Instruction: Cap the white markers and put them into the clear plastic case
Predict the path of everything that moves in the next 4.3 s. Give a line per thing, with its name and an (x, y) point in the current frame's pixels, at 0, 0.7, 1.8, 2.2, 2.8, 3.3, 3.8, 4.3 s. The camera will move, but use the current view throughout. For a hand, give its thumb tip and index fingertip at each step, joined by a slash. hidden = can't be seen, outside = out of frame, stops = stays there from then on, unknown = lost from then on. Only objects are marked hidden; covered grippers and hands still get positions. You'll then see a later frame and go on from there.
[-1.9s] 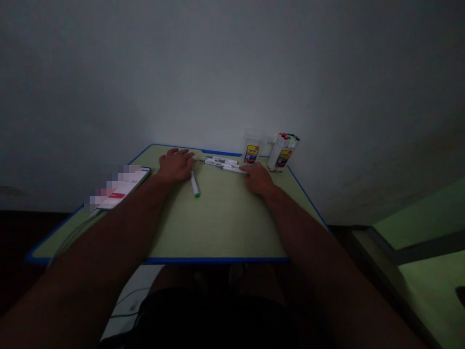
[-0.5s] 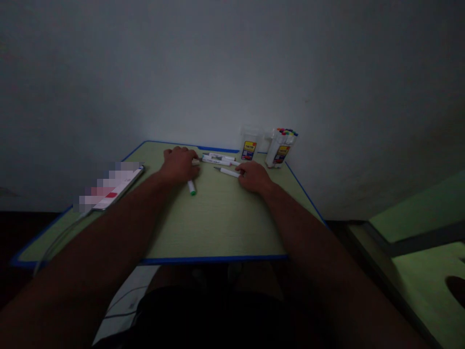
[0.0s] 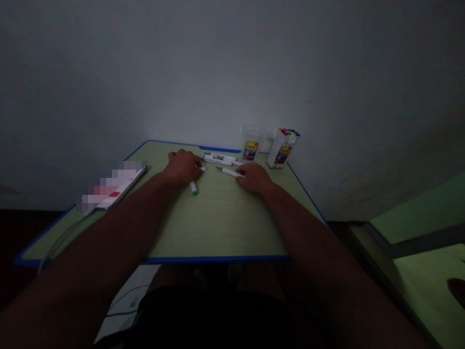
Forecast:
white and light blue marker cap: (201, 169) (204, 160) stops
right hand: (238, 178)/(236, 172) (240, 173)/(239, 172) (239, 166)/(235, 162) (238, 167)/(234, 164) (236, 168)/(233, 166) (235, 171)/(233, 170) (236, 171)/(233, 168) (236, 170)/(233, 165)

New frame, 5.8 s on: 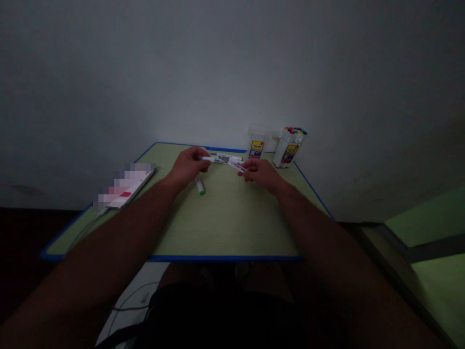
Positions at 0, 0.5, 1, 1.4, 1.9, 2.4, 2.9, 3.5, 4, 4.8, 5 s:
white marker with light blue end: (240, 168) (242, 164) (248, 163) (249, 162) (247, 162) (245, 163) (245, 162) (240, 163) (239, 163) stops
left hand: (212, 163)/(209, 157) (210, 163)/(207, 157) (209, 164)/(206, 157) (210, 164)/(207, 157) (211, 165)/(208, 158) (214, 168)/(213, 161) (215, 170)/(215, 162) (216, 171)/(215, 162) (216, 171)/(215, 162) (218, 167)/(216, 163) (218, 168)/(217, 163)
right hand: (242, 176)/(243, 170) (246, 167)/(248, 162) (249, 164)/(252, 159) (247, 165)/(251, 159) (247, 166)/(250, 159) (245, 166)/(249, 160) (245, 167)/(248, 160) (246, 165)/(246, 160) (245, 164)/(248, 158) stops

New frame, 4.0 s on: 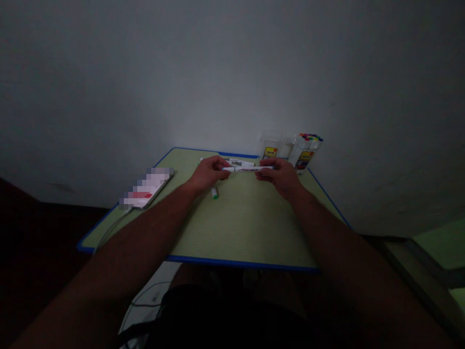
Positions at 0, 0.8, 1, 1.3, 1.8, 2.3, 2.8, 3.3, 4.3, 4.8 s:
white marker with light blue end: (252, 169) (251, 169) (249, 168) (249, 167) (247, 166) stops

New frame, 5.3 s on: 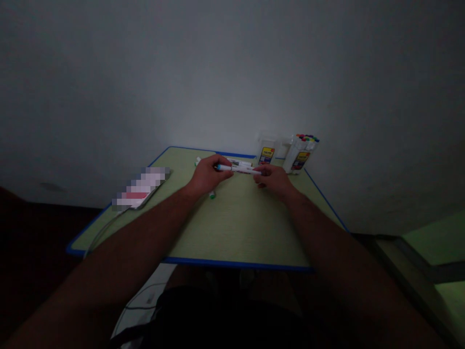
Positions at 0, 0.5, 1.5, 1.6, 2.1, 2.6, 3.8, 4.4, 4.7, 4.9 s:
left hand: (233, 173)/(229, 167) (230, 173)/(227, 167) (225, 171)/(224, 167) (225, 171)/(224, 167) (226, 171)/(226, 167) (226, 170)/(226, 166) (227, 171)/(227, 167) (228, 169)/(227, 164) (229, 170)/(226, 164) (226, 163)/(225, 161)
right hand: (253, 178)/(252, 172) (253, 177)/(252, 171) (255, 168)/(260, 165) (255, 167)/(260, 164) (256, 167)/(259, 165) (256, 166)/(259, 166) (257, 166)/(259, 166) (251, 174)/(254, 171) (251, 173)/(254, 170) (255, 168)/(258, 167)

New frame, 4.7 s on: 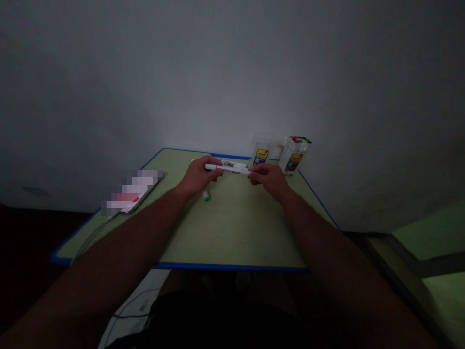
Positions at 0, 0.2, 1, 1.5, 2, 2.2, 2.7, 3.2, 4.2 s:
white marker with light blue end: (231, 170) (236, 166) (237, 166) (238, 167) (239, 168) (242, 171) (245, 167) (251, 168) (245, 166)
white and light blue marker cap: (211, 167) (215, 164) (216, 165) (216, 166) (218, 165) (224, 167) (235, 156) (269, 158) (265, 159)
left hand: (224, 172)/(220, 166) (221, 165)/(219, 163) (216, 167)/(218, 163) (219, 168)/(220, 167) (222, 167)/(223, 164) (226, 169)/(226, 165) (230, 171)/(229, 164) (229, 180)/(230, 174) (225, 175)/(225, 172)
right hand: (246, 175)/(249, 171) (250, 170)/(253, 168) (252, 168)/(257, 164) (253, 166)/(259, 166) (255, 168)/(257, 167) (247, 177)/(246, 173) (247, 176)/(249, 173) (248, 168)/(252, 166) (261, 154)/(263, 159)

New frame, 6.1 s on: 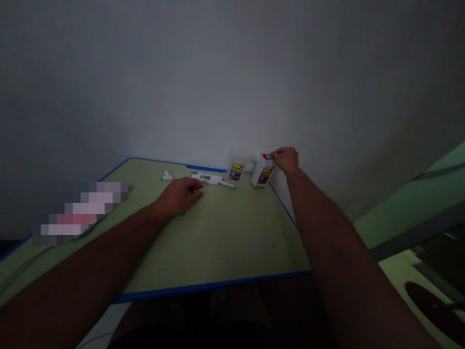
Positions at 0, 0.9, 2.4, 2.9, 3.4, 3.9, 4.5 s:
white marker with green end: (182, 213) (182, 213) (182, 213) (182, 213) (185, 204) (203, 199) (205, 199)
left hand: (202, 193)/(202, 191) (199, 190)/(199, 189) (164, 174)/(168, 172) (158, 183)/(161, 182) (157, 182)/(159, 180) (160, 184)/(162, 181) (168, 193)/(168, 178)
right hand: (273, 154)/(273, 154) (282, 157)/(279, 156) (233, 186)/(229, 184) (201, 205)/(196, 201) (183, 222)/(184, 208) (209, 204)/(210, 202) (213, 199)/(210, 193)

